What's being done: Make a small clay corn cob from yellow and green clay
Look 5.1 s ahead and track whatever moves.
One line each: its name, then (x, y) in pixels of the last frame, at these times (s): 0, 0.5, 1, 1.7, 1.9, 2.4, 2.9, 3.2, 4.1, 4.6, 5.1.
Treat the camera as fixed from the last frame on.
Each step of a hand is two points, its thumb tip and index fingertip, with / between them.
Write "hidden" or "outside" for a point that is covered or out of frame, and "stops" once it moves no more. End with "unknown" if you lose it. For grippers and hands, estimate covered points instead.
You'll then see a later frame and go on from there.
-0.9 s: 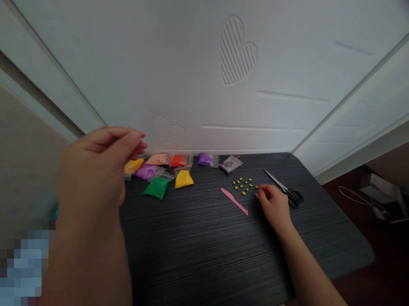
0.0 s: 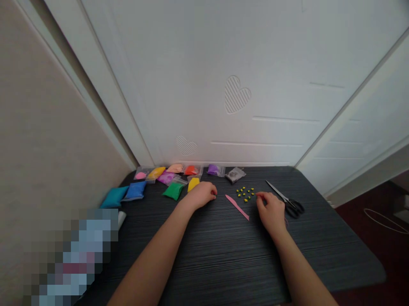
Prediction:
left hand: (214, 197)/(216, 196) (216, 207)/(218, 209) (210, 203)/(210, 203) (211, 201)/(212, 201) (213, 202)/(210, 205) (210, 200)/(211, 198) (212, 201)/(210, 194) (210, 201)/(211, 194) (212, 202)/(209, 203) (210, 199)/(213, 199) (209, 197)/(208, 204)
right hand: (260, 198)/(257, 195) (258, 200)/(255, 198) (259, 202)/(255, 199) (239, 217)/(233, 216) stops

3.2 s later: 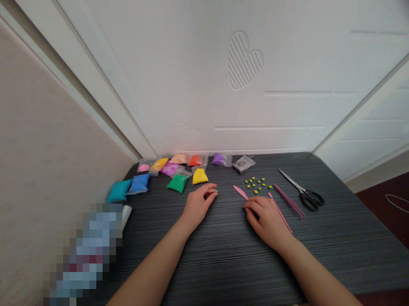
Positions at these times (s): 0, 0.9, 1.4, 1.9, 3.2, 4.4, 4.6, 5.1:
left hand: (216, 194)/(217, 187) (218, 195)/(215, 196) (216, 193)/(219, 192) (215, 190)/(214, 198) (215, 190)/(214, 197) (217, 193)/(218, 195) (216, 192)/(219, 192) (215, 193)/(220, 190)

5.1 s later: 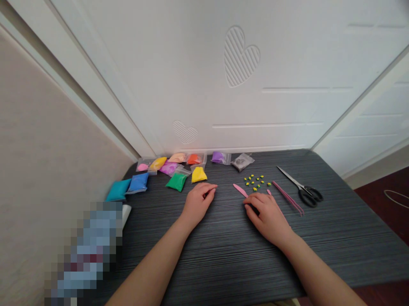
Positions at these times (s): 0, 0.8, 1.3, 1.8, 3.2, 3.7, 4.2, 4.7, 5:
zip bag of bright yellow clay: (199, 173) (199, 173) (199, 173) (199, 173) (199, 175) (204, 182) (211, 183) stops
left hand: (214, 191)/(219, 188) (216, 191)/(213, 197) (219, 194)/(221, 193) (221, 199)/(223, 197) (203, 179)/(198, 171) (202, 191)/(202, 171) (207, 194)/(204, 173) (207, 186)/(205, 177) (204, 184)/(204, 177)
right hand: (249, 206)/(243, 205) (250, 207)/(243, 206) (249, 207)/(243, 205) (249, 207)/(243, 205) (249, 207)/(244, 206) (226, 184)/(223, 179) (225, 185)/(222, 188) stops

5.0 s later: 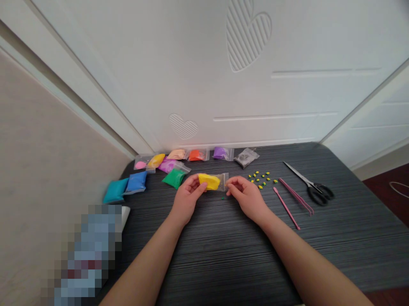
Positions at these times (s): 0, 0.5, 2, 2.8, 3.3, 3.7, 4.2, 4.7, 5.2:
left hand: (206, 184)/(206, 176) (206, 184)/(205, 176) (220, 195)/(218, 188) (218, 193)/(220, 193) (217, 191)/(218, 193) (217, 192)/(220, 194) (218, 194)/(222, 195) (218, 194)/(222, 194) (218, 193)/(220, 192)
right hand: (229, 185)/(227, 186) (229, 188)/(224, 187) (227, 189)/(222, 188) (222, 193)/(217, 191) (221, 192)/(215, 192) (222, 192)/(218, 191) (222, 192)/(219, 194) (223, 191)/(220, 191) (222, 193)/(217, 192)

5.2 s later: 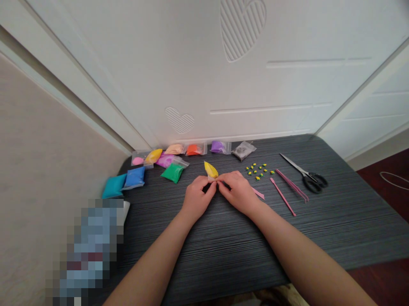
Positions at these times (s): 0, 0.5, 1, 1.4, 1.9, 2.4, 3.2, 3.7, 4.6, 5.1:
zip bag of bright yellow clay: (212, 172) (212, 171) (213, 170) (213, 171) (217, 172) (213, 176) (212, 177) stops
left hand: (216, 184)/(218, 184) (217, 185)/(220, 186) (216, 185)/(219, 186) (216, 185)/(218, 188) (212, 183)/(209, 172) (207, 177)/(208, 174) (207, 177)/(209, 175) (209, 180)/(212, 177) stops
right hand: (220, 184)/(215, 183) (219, 183)/(215, 183) (219, 182)/(215, 182) (220, 182)/(217, 183) (227, 176)/(225, 178) (224, 177)/(227, 174) (222, 183)/(217, 174) (222, 184)/(217, 179) stops

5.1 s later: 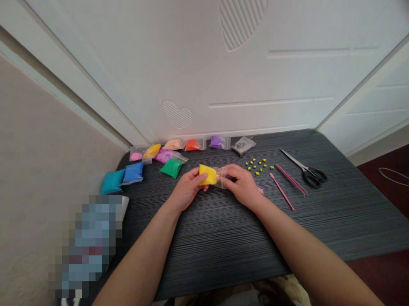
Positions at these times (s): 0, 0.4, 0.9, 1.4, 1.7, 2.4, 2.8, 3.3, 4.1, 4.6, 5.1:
zip bag of bright yellow clay: (210, 175) (210, 175) (209, 174) (208, 172) (201, 167) (201, 166) (201, 166) (201, 166) (202, 167) (210, 173) (212, 178)
small piece of yellow clay: hidden hidden hidden hidden (235, 158) (233, 164) hidden hidden (225, 177) hidden hidden
left hand: (208, 175)/(211, 174) (207, 174)/(210, 173) (207, 174)/(210, 172) (204, 172)/(207, 170) (196, 167)/(197, 166) (196, 167)/(197, 165) (195, 167)/(197, 165) (195, 167)/(197, 165) (197, 168)/(199, 165) (206, 174)/(209, 170) (209, 178)/(212, 176)
right hand: (220, 179)/(217, 177) (222, 177)/(220, 177) (221, 179)/(216, 172) (228, 173)/(225, 173) (242, 158)/(235, 158) (236, 164)/(233, 159) (229, 170)/(233, 171) (225, 178)/(228, 179) (233, 170)/(226, 167) (226, 176)/(218, 172) (222, 179)/(217, 178)

